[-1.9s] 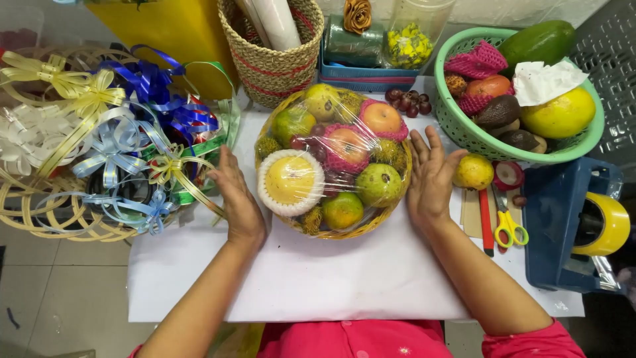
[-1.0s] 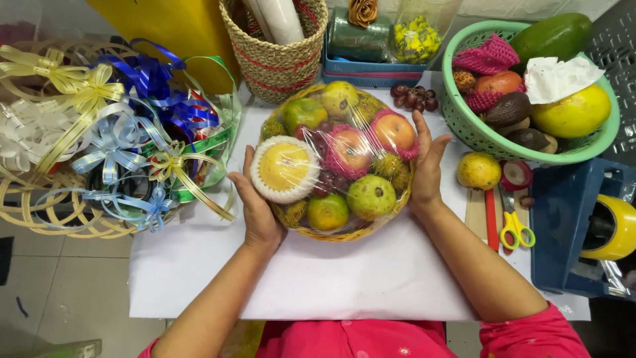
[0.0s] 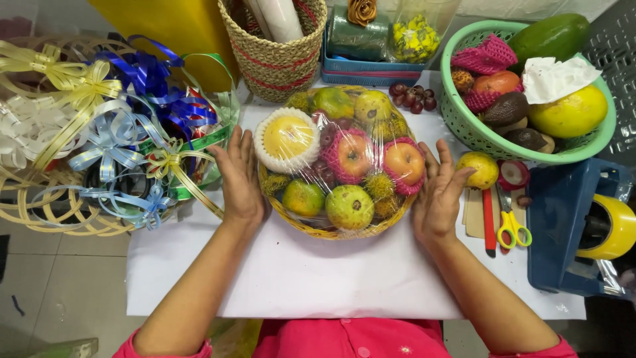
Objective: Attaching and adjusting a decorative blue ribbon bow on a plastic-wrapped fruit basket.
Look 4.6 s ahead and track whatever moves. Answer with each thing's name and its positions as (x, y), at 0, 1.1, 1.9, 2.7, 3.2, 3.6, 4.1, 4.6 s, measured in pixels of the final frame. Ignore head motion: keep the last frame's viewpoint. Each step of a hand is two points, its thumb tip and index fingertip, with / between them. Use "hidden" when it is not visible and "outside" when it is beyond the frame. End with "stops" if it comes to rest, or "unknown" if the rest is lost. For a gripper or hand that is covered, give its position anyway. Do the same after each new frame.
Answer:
left hand: (206, 148)/(236, 123) (236, 138)/(272, 120) (235, 95)/(279, 88) (232, 138)/(268, 113) (235, 139)/(277, 116) stops
right hand: (476, 171)/(440, 137) (464, 151)/(432, 121) (456, 188)/(440, 155) (464, 195)/(447, 170) (418, 210)/(420, 181) (415, 210)/(413, 185) (426, 194)/(419, 184) (424, 199)/(421, 187)

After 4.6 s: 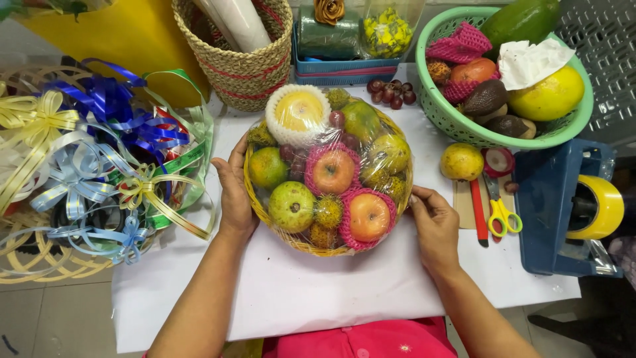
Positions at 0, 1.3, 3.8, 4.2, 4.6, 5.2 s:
left hand: (210, 160)/(255, 126) (211, 164)/(255, 129) (208, 168)/(235, 136) (196, 183)/(221, 142) (209, 182)/(234, 144) (212, 144)/(249, 119)
right hand: (413, 198)/(408, 187) (404, 228)/(407, 198) (606, 264)/(524, 201) (446, 91)/(387, 82) (425, 105)/(368, 102) (442, 133)/(387, 118)

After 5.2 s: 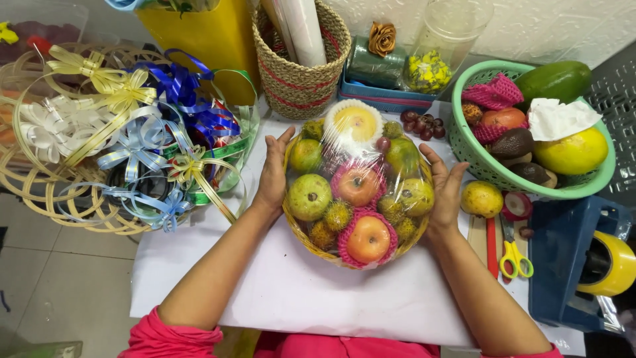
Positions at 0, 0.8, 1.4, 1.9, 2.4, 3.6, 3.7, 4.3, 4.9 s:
left hand: (267, 138)/(297, 124) (278, 118)/(316, 118) (282, 116)/(316, 121) (282, 118)/(315, 122) (280, 117)/(317, 124) (289, 124)/(311, 128) (286, 123)/(303, 125) (284, 125)/(306, 133) (283, 127)/(297, 127)
right hand: (471, 166)/(419, 146) (480, 179)/(436, 151) (486, 178)/(437, 152) (481, 174)/(438, 150) (478, 175)/(441, 152) (473, 179)/(438, 153) (473, 179)/(439, 153) (476, 179)/(439, 152) (484, 185)/(447, 154)

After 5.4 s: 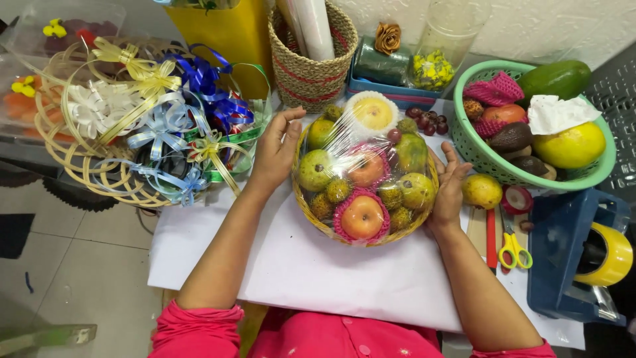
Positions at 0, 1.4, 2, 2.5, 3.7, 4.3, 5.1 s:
royal blue ribbon bow: (197, 74) (197, 74) (197, 74) (197, 74) (197, 74) (197, 74) (217, 81)
large light blue ribbon bow: (159, 130) (179, 113) (191, 121) (168, 103) hidden hidden (200, 105)
left hand: (296, 120)/(303, 111) (169, 146)/(170, 119) (200, 148)/(173, 114) (176, 121)/(148, 95) (207, 91)/(205, 75) (210, 77)/(190, 70) (192, 67)/(205, 65)
right hand: (473, 165)/(442, 142) (472, 159)/(442, 141) (470, 159)/(438, 141) (469, 159)/(437, 141) (471, 160)/(435, 140) (468, 157)/(437, 140) (462, 155)/(433, 140)

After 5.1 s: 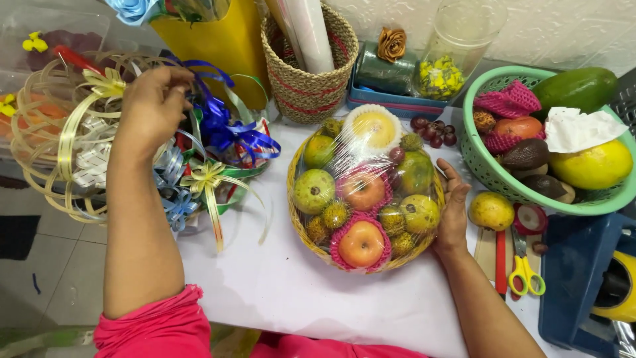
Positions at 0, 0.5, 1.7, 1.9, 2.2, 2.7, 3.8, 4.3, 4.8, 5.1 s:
royal blue ribbon bow: (205, 99) (215, 111) (177, 77) (193, 78) (269, 121) (354, 142) (357, 131) (388, 153) (429, 141) (456, 135)
royal blue ribbon bow: (243, 138) (243, 138) (243, 138) (243, 138) (243, 138) (243, 138) (243, 138) (243, 138) (243, 138) (244, 121)
left hand: (176, 87)/(192, 83) (214, 113)/(201, 107) (143, 90)/(161, 64) (157, 111)/(176, 79) (248, 133)/(252, 123) (339, 133)/(347, 110) (342, 133)/(344, 130) (365, 155)/(367, 147) (306, 137)/(310, 116) (237, 129)/(216, 114)
right hand: (469, 185)/(438, 160) (470, 182)/(434, 159) (464, 181)/(435, 161) (464, 183)/(435, 162) (465, 183)/(435, 162) (468, 184)/(433, 161) (485, 196)/(451, 158) (429, 174)/(429, 120) (443, 150)/(464, 112) (474, 140)/(498, 103)

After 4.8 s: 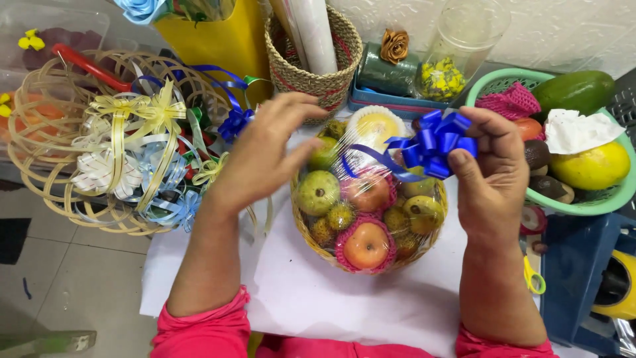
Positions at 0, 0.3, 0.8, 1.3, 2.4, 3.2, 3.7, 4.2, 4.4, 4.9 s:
royal blue ribbon bow: (438, 142) (466, 136) (456, 133) (451, 133) (447, 122) (445, 117) (452, 113) (444, 117) (443, 119) (429, 131)
royal blue ribbon bow: (237, 122) (249, 121) (255, 126) (251, 130) (184, 74) (112, 71) (27, 82) (68, 71) (94, 66) (127, 82)
left hand: (312, 138)/(316, 117) (239, 129)/(218, 114) (239, 126)/(229, 113) (249, 137)/(234, 120) (161, 63)/(162, 45) (77, 69)/(83, 54) outside (71, 76)/(19, 67) (73, 64)/outside (314, 124)/(304, 72)
right hand: (452, 151)/(472, 113) (484, 141)/(507, 104) (472, 137)/(489, 101) (466, 137)/(483, 101) (453, 131)/(478, 95) (453, 127)/(478, 93) (462, 124)/(489, 89) (455, 127)/(480, 93) (455, 127)/(479, 93) (443, 145)/(460, 101)

